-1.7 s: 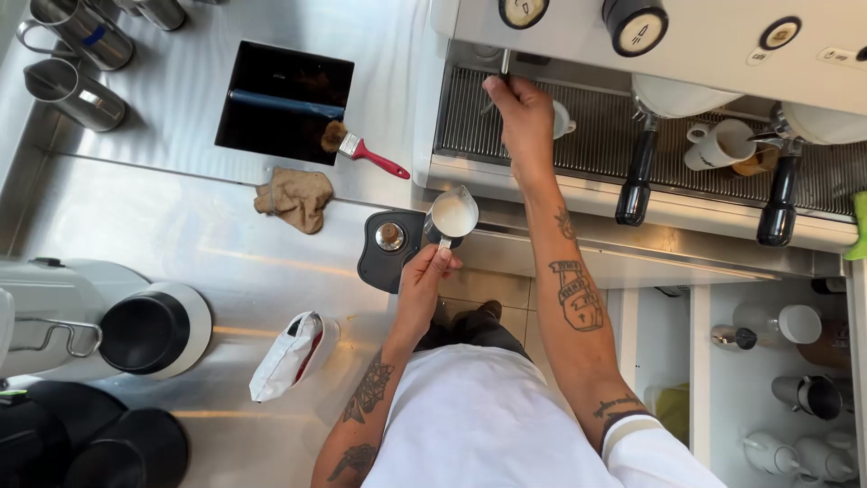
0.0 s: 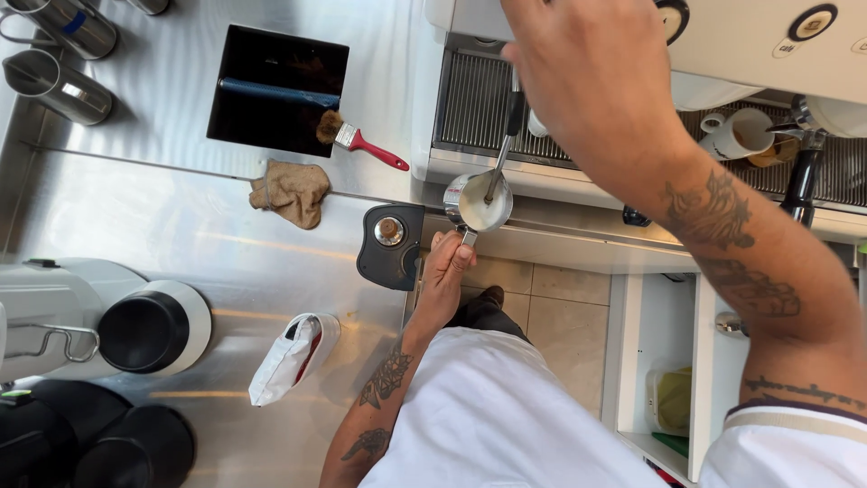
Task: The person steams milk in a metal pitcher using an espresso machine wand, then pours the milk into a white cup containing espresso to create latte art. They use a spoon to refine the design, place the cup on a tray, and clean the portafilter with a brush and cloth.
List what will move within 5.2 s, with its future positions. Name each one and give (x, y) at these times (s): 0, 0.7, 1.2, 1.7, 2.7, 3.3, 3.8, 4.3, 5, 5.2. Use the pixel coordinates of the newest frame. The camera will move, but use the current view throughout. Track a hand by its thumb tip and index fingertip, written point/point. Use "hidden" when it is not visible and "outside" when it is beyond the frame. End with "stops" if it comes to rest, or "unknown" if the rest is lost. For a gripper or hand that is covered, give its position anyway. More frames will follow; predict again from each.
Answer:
left hand: (466, 248)/(471, 270) (469, 241)/(476, 269) (480, 238)/(474, 269) stops

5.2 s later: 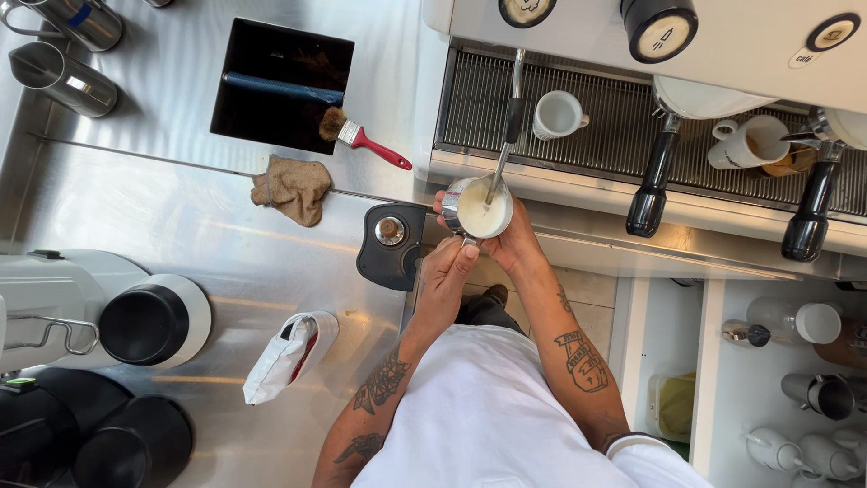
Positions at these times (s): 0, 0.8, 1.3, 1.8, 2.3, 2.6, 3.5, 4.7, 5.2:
left hand: (468, 246)/(470, 274) (468, 244)/(469, 274) (468, 243)/(469, 273) (468, 243)/(472, 271) (468, 245)/(472, 271) (469, 245)/(470, 272) (468, 245)/(471, 271) (467, 245)/(470, 276) (470, 244)/(452, 271)
right hand: (489, 180)/(456, 184) (488, 174)/(457, 184) (490, 172)/(455, 183) (490, 172)/(455, 183) (490, 173)/(455, 185) (488, 175)/(457, 185) (488, 173)/(456, 184) (535, 173)/(501, 170) unknown

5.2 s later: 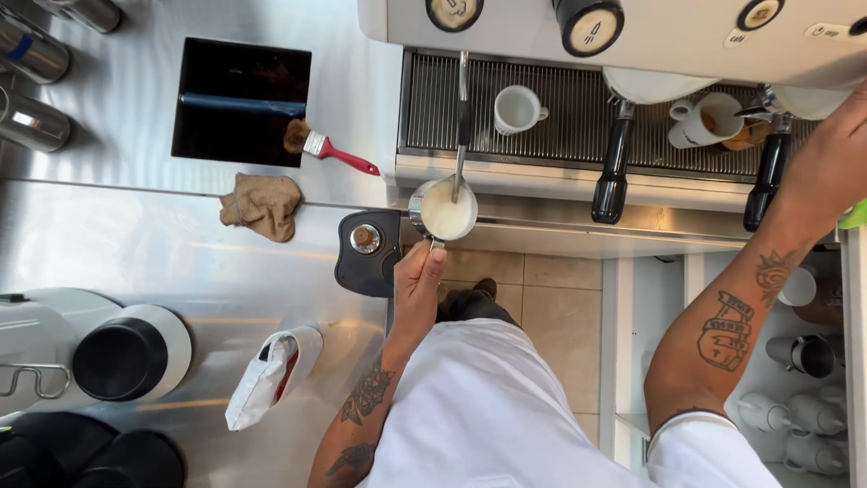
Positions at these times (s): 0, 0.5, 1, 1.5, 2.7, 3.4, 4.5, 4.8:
steel milk pitcher: (446, 210) (436, 210) (437, 206) (443, 210) (429, 239) (372, 298) (363, 317) (331, 352)
steam wand: (463, 122) (463, 122) (463, 122) (463, 122) (463, 122) (470, 124) (452, 68) (452, 68)
green cloth: (855, 216) (855, 216) (855, 216) hidden (695, 278) (484, 226) (435, 120) (435, 120)
brown rag: (263, 205) (263, 205) (263, 205) (263, 205) (263, 205) (263, 205) (263, 205) (245, 210)
left hand: (439, 251)/(424, 279) (432, 251)/(420, 282) (432, 245)/(429, 276) (439, 249)/(432, 283) (435, 294)/(444, 295) (365, 332)/(370, 359) (352, 357)/(358, 383) (324, 400)/(328, 428)

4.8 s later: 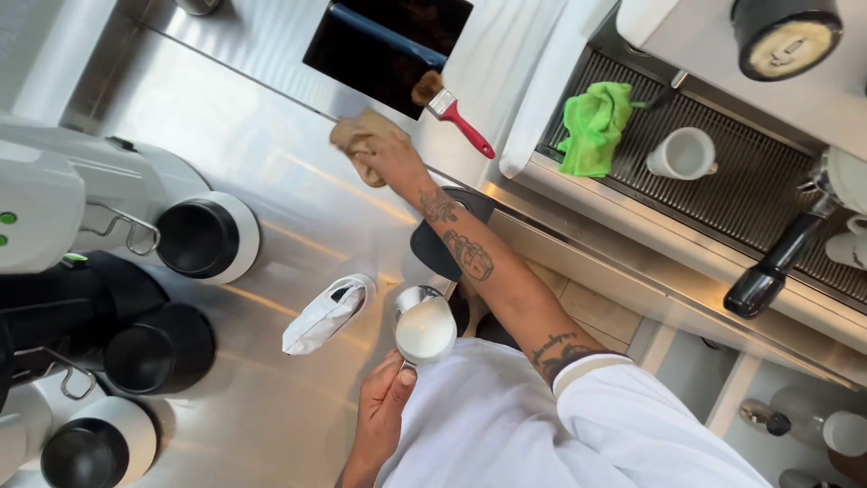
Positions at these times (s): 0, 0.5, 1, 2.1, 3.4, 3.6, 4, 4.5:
steel milk pitcher: (424, 327) (481, 296) (540, 308) (522, 307) (730, 386) (781, 440) outside outside
brown rag: (360, 142) (577, 234) (595, 244) (656, 271) (536, 213) stops
left hand: (407, 372)/(395, 395) (462, 336)/(450, 360) (518, 344)/(495, 365) (503, 344)/(482, 370) (704, 408)/(653, 411) (798, 461)/(754, 456) outside outside
right hand: (375, 166)/(358, 157) (592, 253)/(588, 229) (615, 255)/(612, 242) (664, 282)/(669, 274) (685, 344)/(655, 322) (810, 431)/(743, 391) outside outside

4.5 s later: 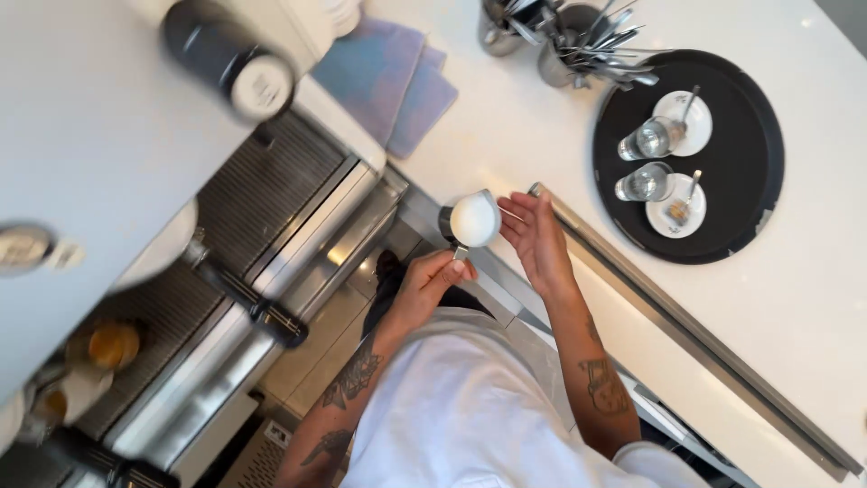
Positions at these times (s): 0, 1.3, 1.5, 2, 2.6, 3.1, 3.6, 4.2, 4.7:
steel milk pitcher: (471, 221) (488, 166) (499, 156) (492, 159) (484, 164) (489, 161) (497, 167) (518, 155) (502, 162)
small white cup: outside outside outside outside outside outside (374, 337) (460, 174) (459, 179)
left hand: (464, 261)/(471, 279) outside outside outside outside outside (400, 348)/(349, 331) (469, 194)/(432, 152) (400, 299)/(405, 306)
right hand: (549, 196)/(512, 196) (502, 182)/(505, 196) (506, 175)/(507, 178) unknown

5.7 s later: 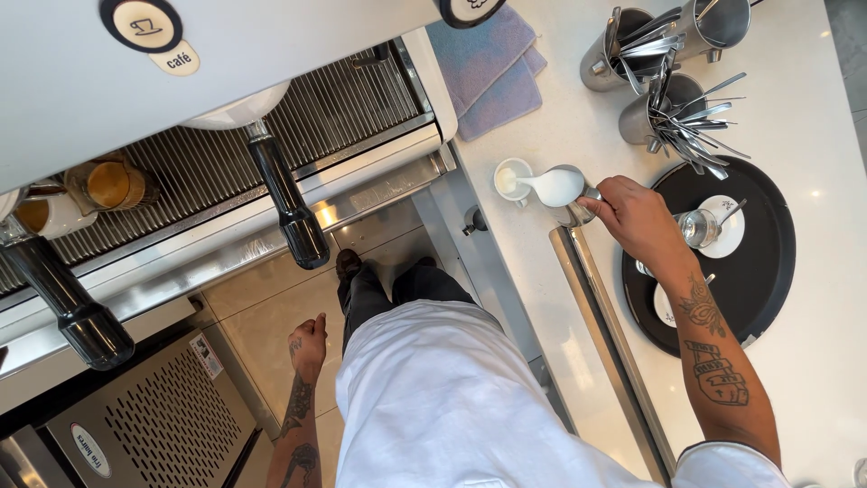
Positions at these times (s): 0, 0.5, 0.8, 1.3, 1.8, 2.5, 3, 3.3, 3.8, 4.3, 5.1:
steel milk pitcher: (561, 187) (561, 190) (562, 189) (562, 188) (562, 188) (558, 188) (570, 188) (547, 205) (505, 234) (510, 244) (612, 339)
white cup with espresso: (51, 211) (51, 211) (51, 211) (51, 211) (51, 211) (51, 211) (51, 211) (51, 211) (43, 215) outside (454, 364)
left hand: (324, 315)/(323, 339) (320, 315)/(320, 338) (321, 315)/(322, 337) (320, 313)/(321, 335) (319, 312)/(320, 336) (314, 314)/(316, 335) (111, 354)/(102, 345) outside outside outside (431, 477)/(429, 453)
right hand: (581, 200)/(601, 204) (580, 201)/(603, 207) (581, 199)/(602, 205) (579, 198)/(602, 203) (578, 197)/(601, 202) (576, 198)/(600, 203) (603, 203)/(607, 227) (582, 217)/(582, 239) (537, 247)/(539, 268) (548, 262)/(547, 268) (676, 366)/(684, 344)

